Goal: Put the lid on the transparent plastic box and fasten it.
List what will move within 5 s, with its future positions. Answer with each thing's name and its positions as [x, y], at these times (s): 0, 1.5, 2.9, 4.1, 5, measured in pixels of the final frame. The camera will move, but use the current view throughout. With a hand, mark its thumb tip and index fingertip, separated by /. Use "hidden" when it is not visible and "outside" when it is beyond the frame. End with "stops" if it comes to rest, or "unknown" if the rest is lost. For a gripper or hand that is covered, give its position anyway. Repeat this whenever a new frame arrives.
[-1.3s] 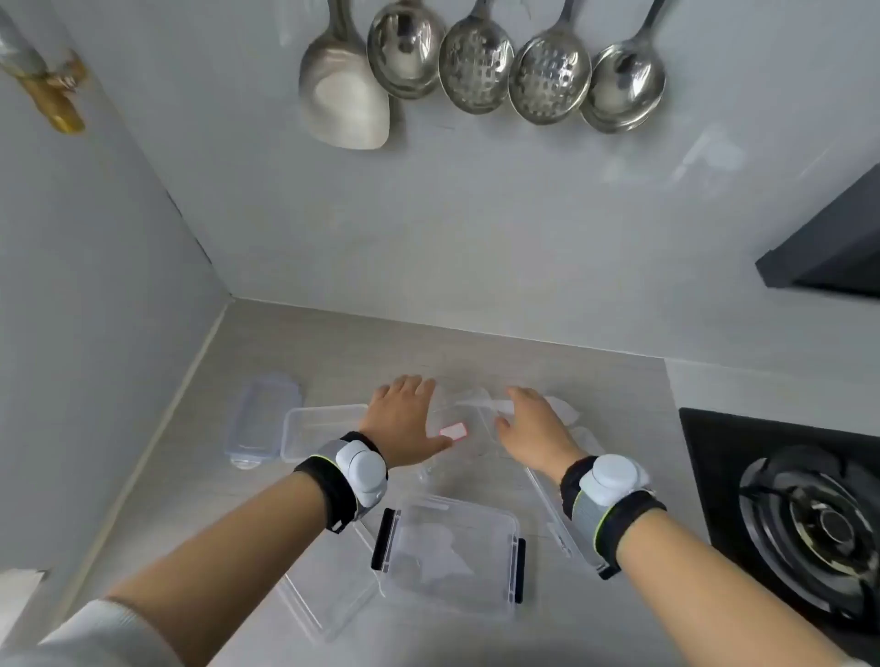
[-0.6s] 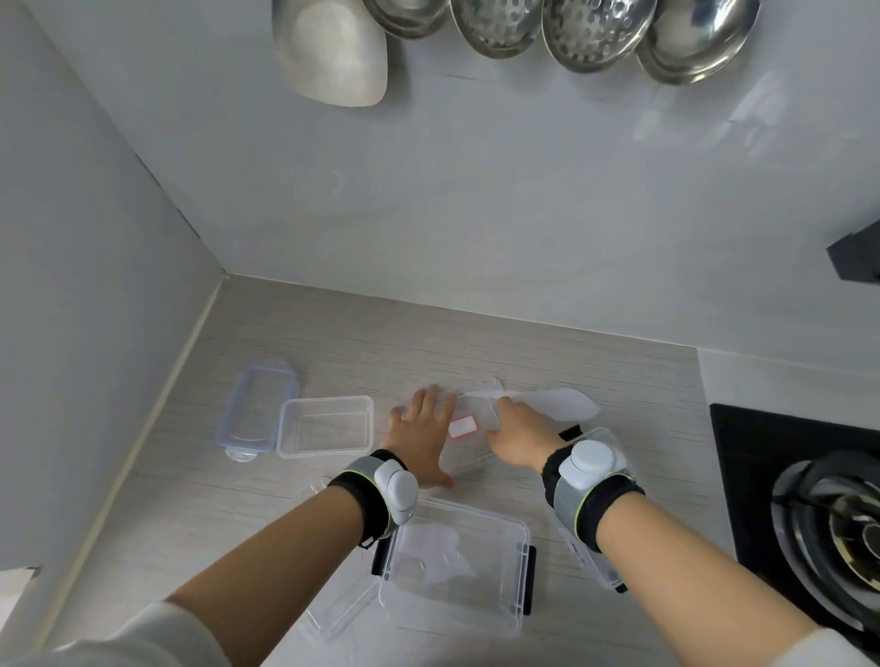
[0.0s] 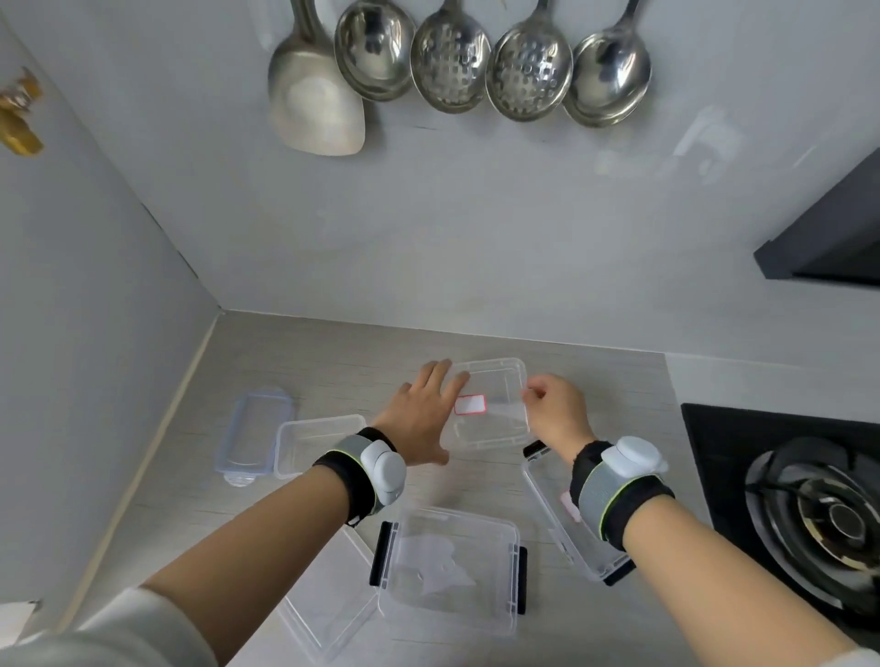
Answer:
clear lid with red-bordered label: [485, 403] [606, 503] [596, 502] [458, 344] [457, 342]
clear box with black latches and stickers: [571, 512] [571, 512] [586, 512] [457, 360] [456, 361]
left hand: [445, 459]/[462, 374] [550, 459]/[554, 455] [560, 467]/[543, 452] [435, 379]/[408, 344] [406, 389]/[389, 352]
right hand: [529, 397]/[529, 412] [652, 558]/[645, 569] [628, 554]/[626, 568] [500, 384]/[495, 356] [482, 423]/[486, 392]

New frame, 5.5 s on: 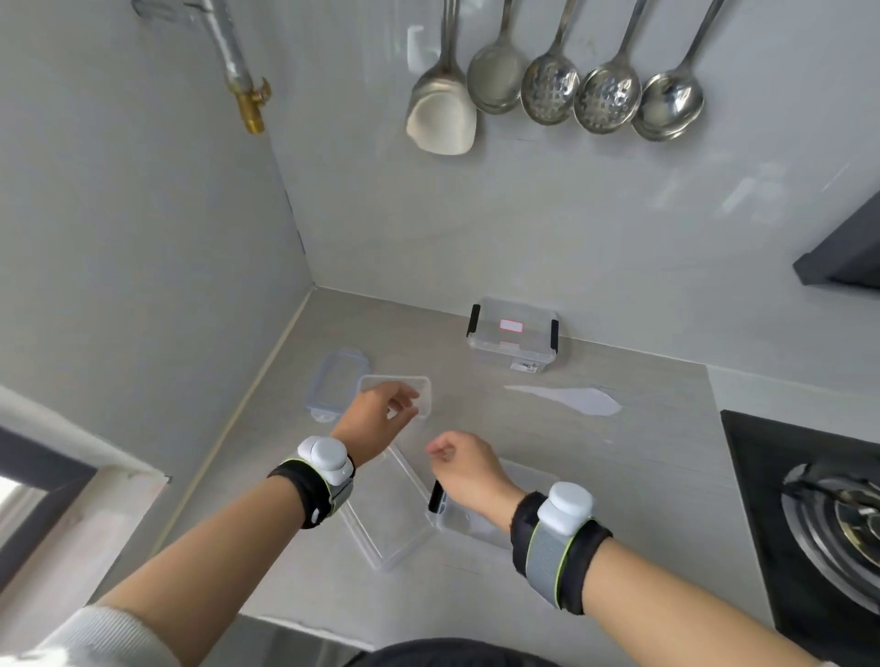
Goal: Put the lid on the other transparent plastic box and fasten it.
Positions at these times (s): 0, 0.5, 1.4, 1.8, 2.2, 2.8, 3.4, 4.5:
large clear plastic lid: [389, 506] [389, 506] [340, 491] [415, 452] [502, 478] [501, 497] [500, 501] [512, 451]
clear box with black latches: [488, 512] [488, 512] [488, 512] [488, 512] [488, 512] [488, 512] [488, 512] [510, 463]
left hand: [413, 411]/[415, 400] [365, 479]/[363, 457] [294, 488]/[285, 469] [362, 441]/[359, 432] [447, 464]/[445, 474] [450, 478]/[441, 489] [451, 483]/[447, 471] [482, 463]/[460, 440]
right hand: [438, 460]/[426, 453] [396, 543]/[388, 543] [375, 527]/[380, 499] [463, 469]/[474, 451] [560, 492]/[562, 478] [560, 513]/[560, 496] [558, 519]/[569, 503] [549, 470]/[559, 473]

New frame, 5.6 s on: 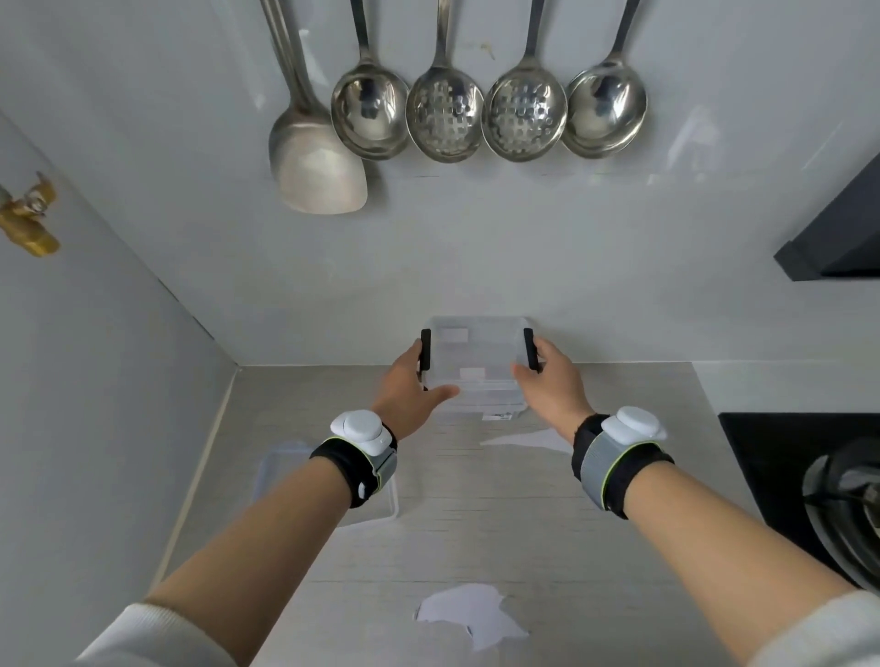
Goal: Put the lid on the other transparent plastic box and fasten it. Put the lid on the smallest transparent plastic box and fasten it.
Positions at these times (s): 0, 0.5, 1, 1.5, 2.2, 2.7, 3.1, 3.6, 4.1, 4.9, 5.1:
small blue-rimmed lid: [279, 468] [279, 468] [279, 468] [291, 484] [300, 478] [367, 491] [409, 511] stops
smallest clear plastic box: [371, 501] [371, 501] [371, 501] [371, 501] [372, 503] [408, 532] stops
left hand: [457, 388]/[438, 349] [442, 401]/[397, 344] [279, 485]/[267, 463] [246, 528]/[247, 541] [260, 510]/[257, 515] [311, 504]/[314, 512] [360, 506]/[364, 512] [369, 494]/[369, 495] [372, 496]/[372, 498] [363, 519]/[352, 511] [367, 524]/[357, 509]
right hand: [518, 365]/[519, 344] [528, 371]/[543, 379] [427, 491]/[433, 481] [384, 496]/[397, 498] [426, 510]/[421, 522] [466, 536]/[467, 558] [445, 513]/[448, 521] [448, 516]/[454, 520] [452, 518]/[460, 526] [443, 518]/[452, 519] [442, 522]/[448, 512]

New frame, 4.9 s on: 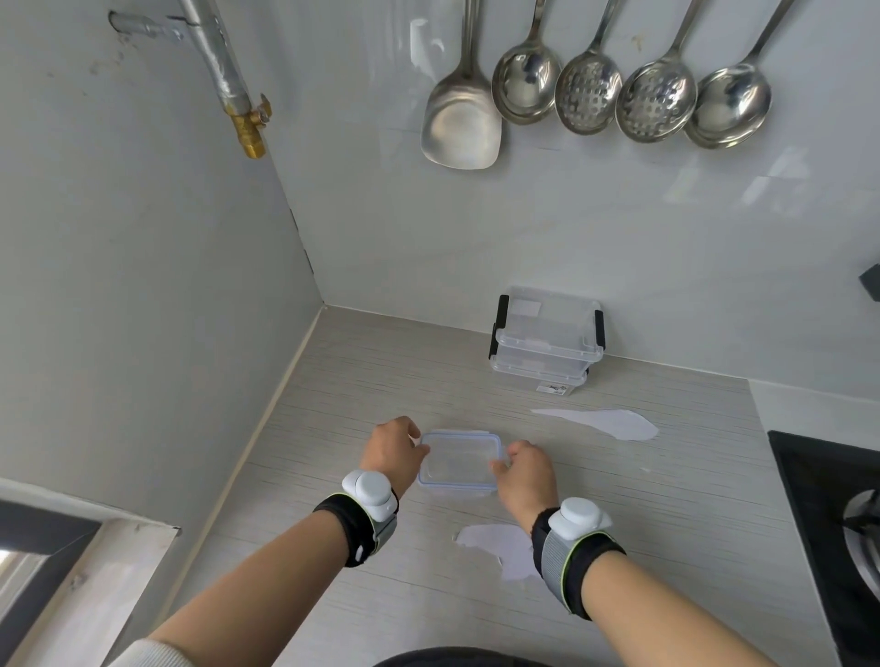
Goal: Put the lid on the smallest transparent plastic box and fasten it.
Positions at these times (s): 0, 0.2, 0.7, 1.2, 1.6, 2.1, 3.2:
small blue-rimmed lid: [461, 459] [461, 459] [467, 460] [467, 456] [517, 361] [575, 304] [568, 288]
smallest clear plastic box: [461, 468] [461, 468] [467, 470] [467, 465] [516, 371] [574, 313] [567, 299]
left hand: [425, 446]/[416, 438] [428, 451]/[420, 437] [455, 496]/[456, 427] [448, 488]/[457, 430] [490, 394]/[507, 333] [551, 328]/[567, 277] [541, 320]/[552, 289]
right hand: [494, 461]/[502, 464] [493, 465]/[498, 459] [469, 490]/[477, 427] [481, 485]/[474, 431] [525, 395]/[527, 335] [583, 334]/[585, 285] [582, 317]/[582, 280]

